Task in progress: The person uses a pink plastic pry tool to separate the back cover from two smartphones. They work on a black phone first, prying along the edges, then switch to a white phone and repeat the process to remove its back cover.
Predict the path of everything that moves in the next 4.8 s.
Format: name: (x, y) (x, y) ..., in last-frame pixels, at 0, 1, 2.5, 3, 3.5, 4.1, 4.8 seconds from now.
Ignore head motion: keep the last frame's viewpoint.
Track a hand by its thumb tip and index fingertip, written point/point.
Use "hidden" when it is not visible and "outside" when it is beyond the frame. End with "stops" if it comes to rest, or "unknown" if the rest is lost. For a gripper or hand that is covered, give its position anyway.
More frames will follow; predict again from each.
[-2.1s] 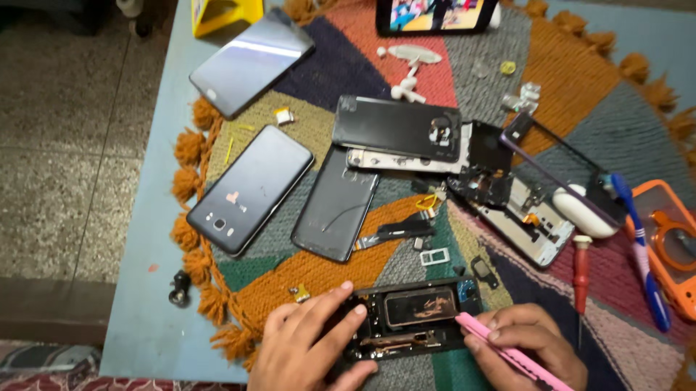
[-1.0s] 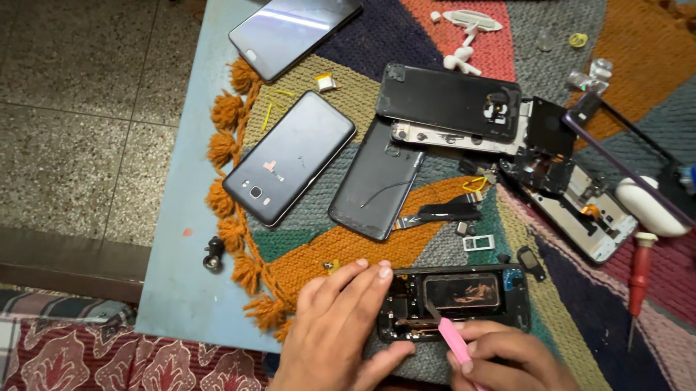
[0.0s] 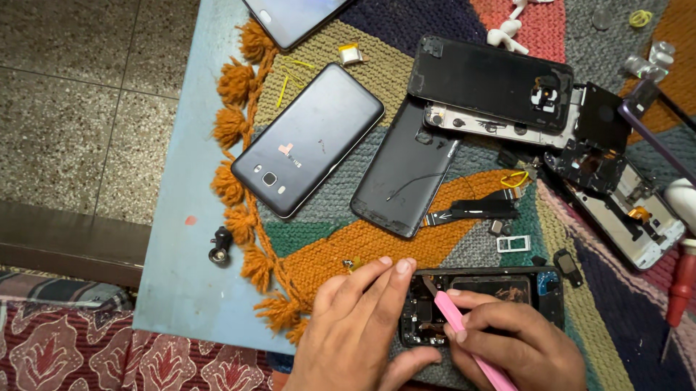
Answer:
pink plastic cutter pry tool: (465, 337) (453, 333) (494, 343) (474, 336) (521, 346) (586, 351) (599, 327)
left hand: (434, 357)/(401, 265) (431, 355)/(393, 262) (431, 355)/(389, 261) (431, 357)/(387, 261) (431, 358)/(387, 263) (430, 357)/(389, 261) (431, 360)/(394, 262)
right hand: (442, 343)/(456, 333) (445, 361)/(446, 345) (462, 344)/(479, 332) (466, 359)/(470, 342) (482, 332)/(503, 333) (522, 324)/(535, 314) (514, 311)/(518, 306)

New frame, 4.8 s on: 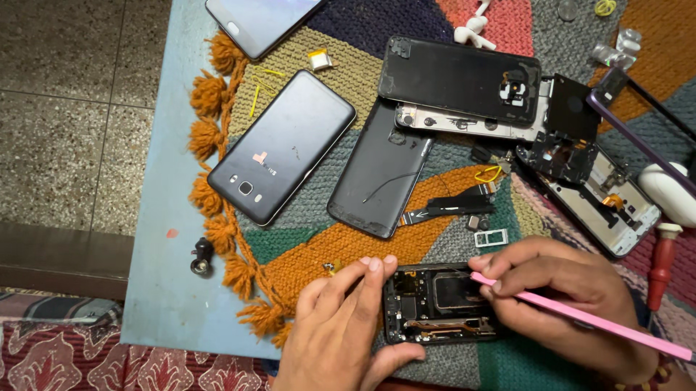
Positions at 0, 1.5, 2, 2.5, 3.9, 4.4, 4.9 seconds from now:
pink plastic cutter pry tool: (576, 316) (568, 334) (539, 343) (458, 339) (442, 333) (438, 333) (449, 329)
left hand: (417, 356)/(375, 262) (426, 373)/(369, 266) (428, 376)/(370, 266) (421, 358)/(375, 267) (421, 355)/(376, 267) (418, 352)/(376, 264) (423, 356)/(373, 264)
right hand: (496, 304)/(499, 298) (495, 324)/(492, 311) (486, 340)/(486, 321) (451, 353)/(452, 337) (433, 351)/(437, 341) (424, 344)/(430, 338) (446, 347)/(448, 334)

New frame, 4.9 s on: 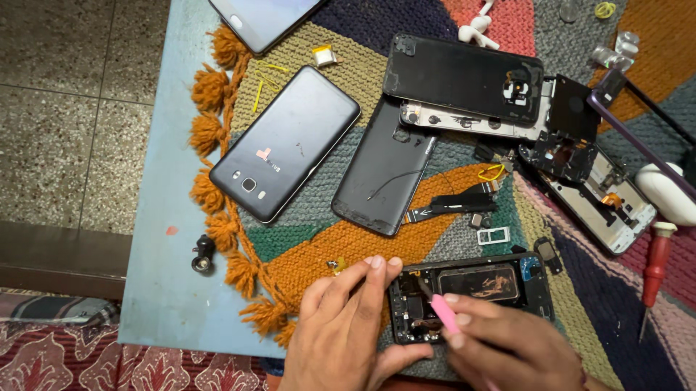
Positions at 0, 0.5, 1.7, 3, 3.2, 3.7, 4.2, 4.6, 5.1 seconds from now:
pink plastic cutter pry tool: (451, 326) (491, 357) (422, 349) (547, 371) (514, 375) (445, 369) (560, 374) (569, 371) (539, 375)
opened black smartphone chassis: (469, 299) (462, 281) (461, 287) (455, 288) (457, 290) stops
left hand: (425, 352)/(377, 261) (430, 352)/(376, 261) (405, 348)/(371, 259) (412, 345)/(366, 260) (413, 344)/(369, 260) (419, 346)/(377, 262) (421, 348)/(377, 261) stops
right hand: (448, 344)/(450, 330) (470, 359)/(484, 353) (414, 370)/(420, 362) (517, 360)/(538, 363) (494, 382)/(507, 367) outside/(459, 377) (537, 359)/(545, 353) (527, 349)/(552, 344) (508, 361)/(533, 361)

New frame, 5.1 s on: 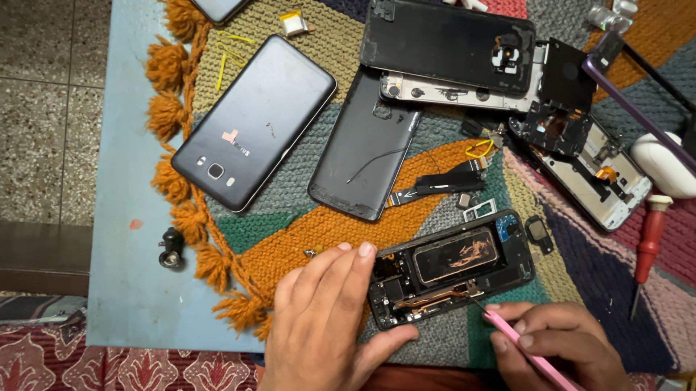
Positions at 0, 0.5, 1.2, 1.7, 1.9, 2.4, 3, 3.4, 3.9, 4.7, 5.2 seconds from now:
pink plastic cutter pry tool: (529, 351) (481, 358) (601, 301) (556, 357) (556, 353) (549, 352) (534, 344) (532, 345) (524, 345) (526, 347) (552, 351)
opened black smartphone chassis: (450, 269) (452, 268) (453, 287) (453, 286) (448, 275) (426, 288) (412, 301) (411, 304) (409, 304) (411, 308) (412, 310)
left hand: (410, 333)/(364, 248) (411, 339)/(366, 251) (386, 334)/(379, 257) (386, 290)/(366, 250) (397, 303)/(378, 260) (443, 332)/(391, 255) (395, 346)/(406, 255) (398, 350)/(407, 254) (397, 352)/(409, 254) (398, 356)/(409, 254) (400, 359)/(412, 249)
right hand: (498, 338)/(522, 337) (459, 380)/(461, 367) (540, 276)/(549, 257) (517, 336)/(529, 331) (523, 333)/(531, 328) (513, 341)/(528, 332) (481, 325)/(483, 311) (475, 324)/(482, 314) (481, 333)/(475, 320) (482, 328)/(482, 319) (481, 323)/(488, 311)

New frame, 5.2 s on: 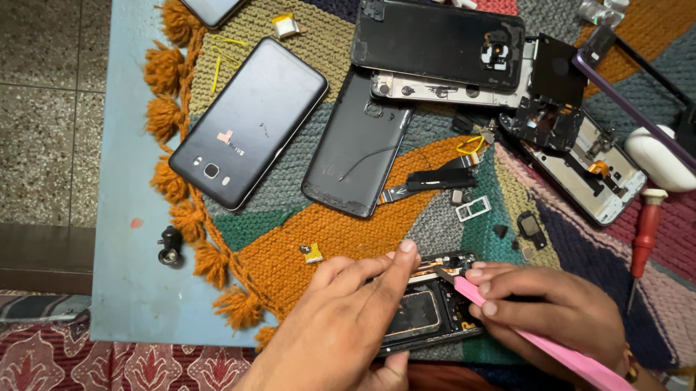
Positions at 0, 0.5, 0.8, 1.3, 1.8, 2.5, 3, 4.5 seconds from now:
pink plastic cutter pry tool: (547, 345) (565, 316) (560, 319) (556, 324) (588, 318) (577, 299) (575, 291) (574, 299)
left hand: (396, 354)/(405, 245) (398, 362)/(402, 237) (399, 361)/(397, 244) (392, 346)/(405, 269) (401, 352)/(401, 264) (416, 354)/(382, 232) (419, 355)/(383, 226) (395, 357)/(378, 269)
right hand: (477, 319)/(483, 306) (487, 298)/(498, 287) (484, 301)/(491, 290) (477, 307)/(486, 292) (497, 292)/(498, 282) (486, 279)/(493, 271) stops

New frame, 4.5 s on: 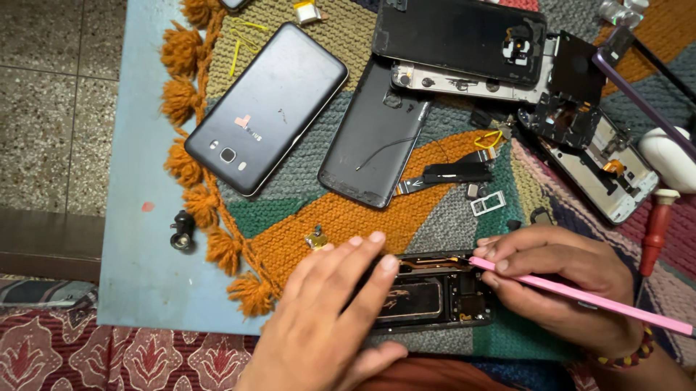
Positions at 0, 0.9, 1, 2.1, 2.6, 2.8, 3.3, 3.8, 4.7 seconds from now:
pink plastic cutter pry tool: (582, 296) (601, 314) (602, 311) (509, 344) (499, 340) (498, 342) (504, 346) (672, 312) (599, 320)
left hand: (402, 350)/(390, 261) (392, 343)/(369, 251) (391, 342)/(369, 251) (391, 347)/(369, 254) (395, 340)/(373, 253) (396, 336)/(371, 250) (397, 335)/(370, 248) (394, 331)/(363, 247) (393, 340)/(365, 253)
right hand: (493, 279)/(498, 268) (520, 298)/(528, 281) (526, 292)/(531, 276) (463, 323)/(468, 312) (473, 328)/(464, 306) (477, 336)/(461, 304) (471, 337)/(458, 313) (651, 283)/(614, 310) (514, 297)/(521, 286)

